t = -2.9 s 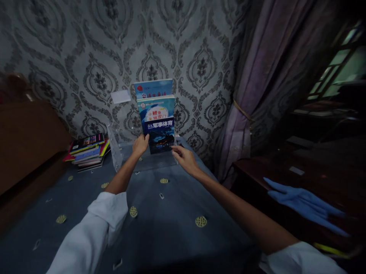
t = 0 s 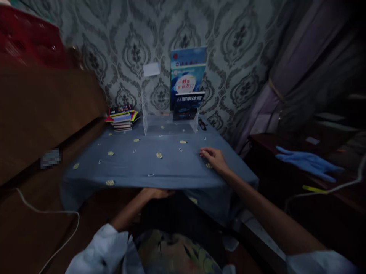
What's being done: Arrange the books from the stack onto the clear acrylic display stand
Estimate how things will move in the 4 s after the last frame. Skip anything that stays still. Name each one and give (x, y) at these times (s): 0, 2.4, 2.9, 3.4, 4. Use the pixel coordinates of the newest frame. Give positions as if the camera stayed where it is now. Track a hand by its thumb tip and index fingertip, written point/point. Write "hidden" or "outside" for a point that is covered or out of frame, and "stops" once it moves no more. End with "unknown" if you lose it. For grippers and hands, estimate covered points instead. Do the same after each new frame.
black and magenta book: (121, 110) (122, 111) (122, 115) (123, 125) (140, 156)

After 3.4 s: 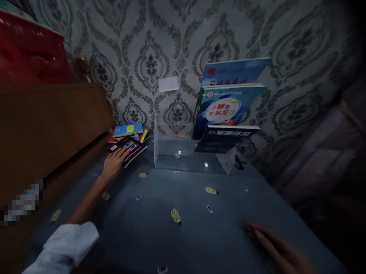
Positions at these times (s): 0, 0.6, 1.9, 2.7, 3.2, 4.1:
black and magenta book: (126, 151) (146, 220) (228, 256) (223, 244) (218, 231) (221, 228)
left hand: (120, 160)/(131, 149) (118, 229)/(146, 208) (185, 208)/(187, 196) (186, 208)/(186, 199) (186, 207)/(188, 198) (191, 206)/(190, 192)

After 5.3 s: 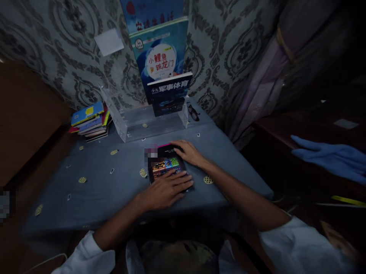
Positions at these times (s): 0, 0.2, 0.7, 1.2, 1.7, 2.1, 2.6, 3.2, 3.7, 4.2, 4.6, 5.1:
black and magenta book: (168, 167) (167, 163) (165, 157) (166, 159) (165, 160) (165, 158) stops
left hand: (185, 196)/(194, 185) (183, 189)/(192, 179) (169, 168)/(175, 161) (148, 151)/(151, 144) (147, 151)/(150, 145) (147, 151)/(150, 145) (147, 151)/(150, 145) (156, 145)/(159, 139) (164, 142)/(171, 135) (164, 143)/(173, 137) (170, 152)/(178, 147) (183, 179)/(189, 171)
right hand: (175, 149)/(168, 142) (175, 149)/(168, 144) (174, 150)/(167, 145) (169, 155)/(162, 151) (156, 184)/(146, 182) (157, 181)/(148, 173) (164, 145)/(160, 139) (172, 139)/(166, 133) (173, 133)/(168, 130) (173, 133)/(167, 130) (172, 134)/(167, 132) (171, 139)/(166, 136)

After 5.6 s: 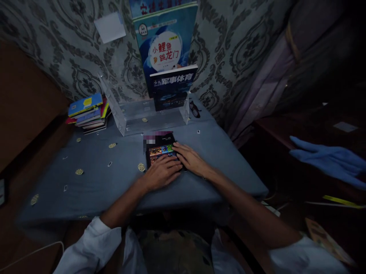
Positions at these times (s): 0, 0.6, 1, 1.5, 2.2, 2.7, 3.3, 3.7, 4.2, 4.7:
black and magenta book: (164, 153) (163, 154) (163, 162) (165, 176) (163, 158) stops
left hand: (180, 173)/(184, 167) (160, 177)/(161, 163) (163, 193)/(161, 170) (160, 206)/(162, 184) (157, 169)/(158, 157) (149, 146)/(151, 140) (161, 143)/(166, 138) (169, 141)/(175, 135) (171, 142)/(178, 137) (174, 150)/(181, 145)
right hand: (177, 155)/(169, 148) (179, 170)/(171, 158) (179, 185)/(172, 167) (183, 202)/(174, 185) (177, 180)/(171, 163) (162, 156)/(164, 144) (164, 153)/(164, 142) (170, 149)/(167, 139) (173, 149)/(168, 143) (176, 158)/(169, 151)

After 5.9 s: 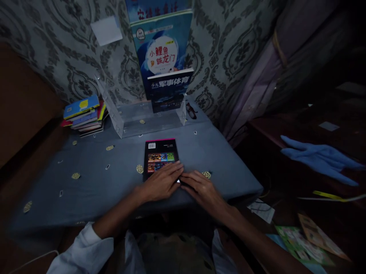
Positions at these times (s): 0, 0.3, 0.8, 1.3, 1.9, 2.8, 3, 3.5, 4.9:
black and magenta book: (162, 161) (161, 152) (160, 153) (160, 152) (160, 152) (162, 157) (162, 157) (162, 156) (165, 155)
left hand: (180, 183)/(186, 170) (179, 168)/(183, 158) (178, 179)/(185, 170) (149, 143)/(152, 138) (143, 147)/(150, 141) (142, 189)/(152, 174) (144, 193)/(152, 178) (171, 189)/(178, 177) (156, 144)/(157, 137)
right hand: (182, 183)/(175, 178) (182, 169)/(176, 168) (183, 169)/(183, 172) (160, 163)/(157, 162) (147, 171)/(141, 169) (174, 174)/(172, 159) (174, 173)/(172, 160) (183, 162)/(175, 156) (168, 143)/(165, 135)

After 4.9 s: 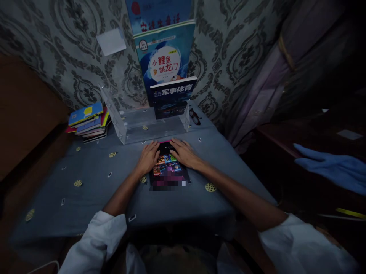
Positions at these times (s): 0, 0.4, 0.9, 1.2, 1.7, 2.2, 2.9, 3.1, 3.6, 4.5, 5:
black and magenta book: (169, 163) (170, 192) (170, 209) (164, 178) (168, 169) (168, 168) (168, 171) stops
left hand: (159, 152)/(160, 144) (160, 175)/(165, 164) (162, 188)/(166, 176) (138, 163)/(156, 163) (156, 176)/(152, 162) (155, 161)/(151, 151) (173, 153)/(176, 145) (174, 152)/(178, 145) (174, 154)/(179, 148) (184, 188)/(192, 182) (178, 211)/(187, 194)
right hand: (171, 151)/(168, 142) (181, 192)/(175, 171) (193, 211)/(177, 199) (185, 176)/(181, 178) (180, 165)/(179, 159) (176, 165)/(172, 159) (177, 165)/(171, 159) (176, 165)/(171, 158) (179, 173)/(174, 163) (187, 193)/(185, 175) (188, 194)/(182, 178)

